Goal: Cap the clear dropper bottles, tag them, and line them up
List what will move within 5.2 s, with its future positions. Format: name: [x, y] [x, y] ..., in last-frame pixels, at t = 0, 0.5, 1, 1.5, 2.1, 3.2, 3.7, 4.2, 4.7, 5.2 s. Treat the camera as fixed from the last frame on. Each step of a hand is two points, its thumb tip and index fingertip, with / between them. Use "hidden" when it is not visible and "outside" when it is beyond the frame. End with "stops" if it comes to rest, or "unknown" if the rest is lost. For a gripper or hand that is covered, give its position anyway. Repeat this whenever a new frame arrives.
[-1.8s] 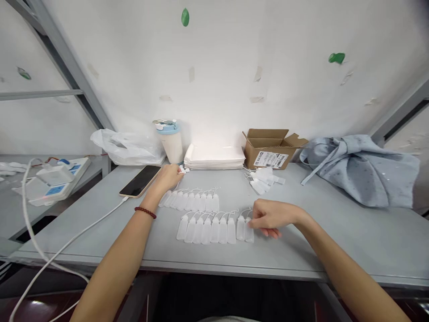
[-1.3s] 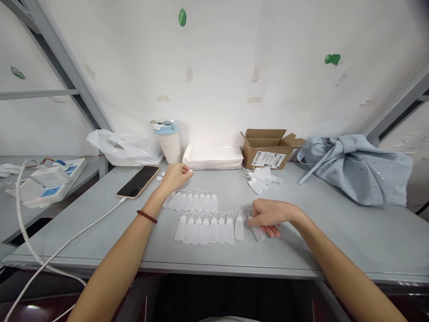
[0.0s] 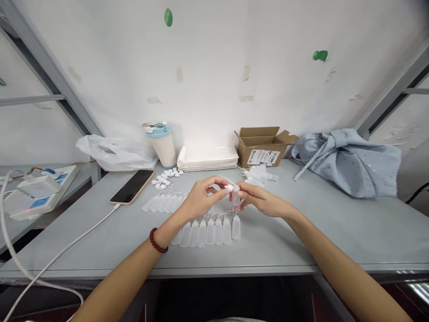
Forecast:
clear dropper bottle: [236, 197] [235, 190] [234, 194] [239, 194] [235, 193] [234, 194] [236, 193] [234, 185] [236, 189] [235, 191]
left hand: [231, 188]/[232, 188] [230, 191]/[229, 193] [233, 195]/[228, 197] [233, 196]/[232, 197] [231, 192]/[228, 201] [233, 191]/[232, 194] [232, 196]/[231, 200] [228, 187]/[230, 192] [231, 188]/[226, 203] [231, 193]/[226, 202]
right hand: [238, 191]/[233, 201] [237, 187]/[233, 196] [236, 189]/[238, 200] [235, 184]/[250, 197] [234, 189]/[235, 195] [235, 184]/[237, 194] [235, 180]/[237, 194] [236, 182]/[236, 185] [233, 189]/[230, 188] [236, 184]/[238, 193]

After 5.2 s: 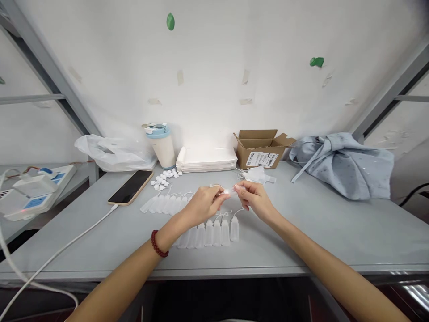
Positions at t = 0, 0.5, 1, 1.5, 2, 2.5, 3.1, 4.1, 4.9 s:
clear dropper bottle: [233, 192] [235, 190] [234, 192] [233, 195] [245, 174] [256, 174] [252, 178] [252, 178] hidden
clear dropper bottle: [235, 230] [235, 230] [235, 230] [235, 230] [235, 230] [235, 230] [234, 231] [235, 193] [233, 192]
small white cap: [226, 191] [227, 190] [226, 193] [226, 196] [238, 172] [249, 171] hidden hidden hidden
small white cap: hidden hidden hidden hidden hidden hidden [178, 171] [217, 186] [222, 189]
left hand: [229, 194]/[225, 203] [230, 189]/[228, 203] [228, 196]/[220, 207] [225, 198]/[220, 201] [188, 176]/[191, 179] [164, 185]/[168, 184] [179, 174]/[181, 171] [219, 187]/[215, 183] [223, 188]/[221, 189]
right hand: [235, 186]/[236, 195] [234, 192]/[228, 187] [233, 190]/[230, 194] [231, 188]/[245, 198] [247, 172]/[243, 178] [255, 170]/[254, 168] [238, 224]/[255, 233] [233, 196]/[240, 201] [230, 193]/[234, 192]

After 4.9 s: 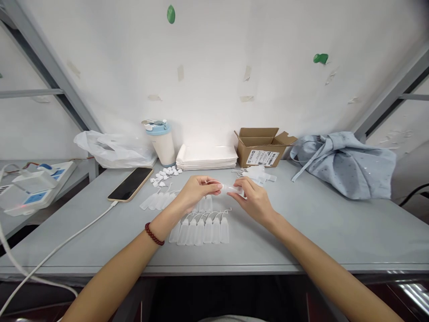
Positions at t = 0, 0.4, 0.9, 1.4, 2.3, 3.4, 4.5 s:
left hand: [223, 186]/[221, 186] [224, 186]/[221, 186] [225, 189]/[217, 183] [224, 185]/[220, 186] [227, 185]/[221, 202] [227, 192]/[227, 199] [228, 196]/[224, 203]

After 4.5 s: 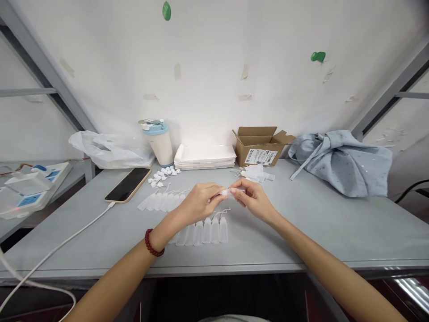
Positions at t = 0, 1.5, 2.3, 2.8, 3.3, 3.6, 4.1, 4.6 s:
clear dropper bottle: [233, 192] [234, 194] [248, 177] [249, 178] [248, 182] [248, 182] hidden hidden
clear dropper bottle: [223, 231] [223, 231] [223, 231] [223, 231] [223, 231] [223, 231] [224, 230] [230, 211]
small white cap: [225, 192] [225, 193] [241, 175] [242, 174] hidden hidden hidden hidden
small white cap: hidden hidden hidden hidden hidden hidden [165, 178] [200, 171]
left hand: [226, 195]/[222, 203] [226, 197]/[220, 202] [175, 166]/[175, 168] [156, 172]/[158, 173] [157, 186]/[162, 182] [160, 186]/[163, 185] [163, 178]/[163, 179] [203, 171]/[200, 174]
right hand: [231, 188]/[231, 194] [230, 189]/[240, 199] [248, 177]/[246, 175] [242, 181]/[240, 181] [226, 220]/[237, 233] [227, 226]/[239, 238] [226, 228]/[240, 236] [231, 212]/[241, 219]

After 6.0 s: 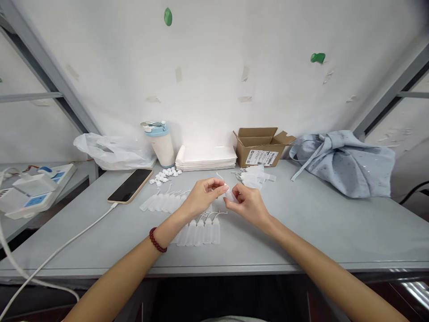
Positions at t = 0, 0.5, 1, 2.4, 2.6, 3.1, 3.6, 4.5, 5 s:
left hand: [230, 187]/[228, 189] [226, 191]/[227, 193] [230, 192]/[221, 203] [227, 196]/[227, 199] [224, 196]/[227, 196] [227, 187]/[221, 203] [230, 192]/[222, 207] [227, 185]/[220, 203] [230, 191]/[223, 203]
right hand: [228, 199]/[238, 200] [227, 199]/[238, 202] [236, 194]/[235, 200] [229, 195]/[231, 197] [227, 197]/[230, 198] [226, 197]/[226, 192] [226, 199]/[227, 199] [227, 195]/[226, 192] [230, 190]/[230, 198]

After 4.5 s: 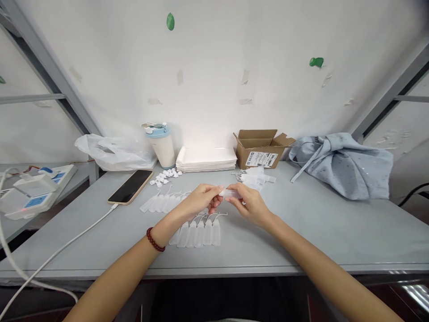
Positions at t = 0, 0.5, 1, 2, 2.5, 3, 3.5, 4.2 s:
clear dropper bottle: [229, 193] [233, 193] [233, 197] [253, 176] [253, 176] [253, 176] [249, 178] hidden
small white cap: [222, 192] [227, 193] [225, 195] [245, 172] [246, 173] [245, 174] hidden hidden
small white cap: hidden hidden hidden hidden hidden [175, 176] [207, 181] [207, 181]
left hand: [228, 187]/[220, 204] [231, 192]/[223, 204] [231, 198]/[225, 205] [162, 181]/[168, 178] [165, 182]/[168, 181] [172, 178]/[172, 177] [209, 183]/[205, 183] [209, 184]/[206, 183]
right hand: [228, 197]/[226, 193] [231, 191]/[230, 199] [230, 189]/[243, 201] [250, 173]/[247, 169] [250, 175]/[249, 171] [250, 175]/[250, 170] [217, 222]/[232, 233] [223, 230]/[240, 230]

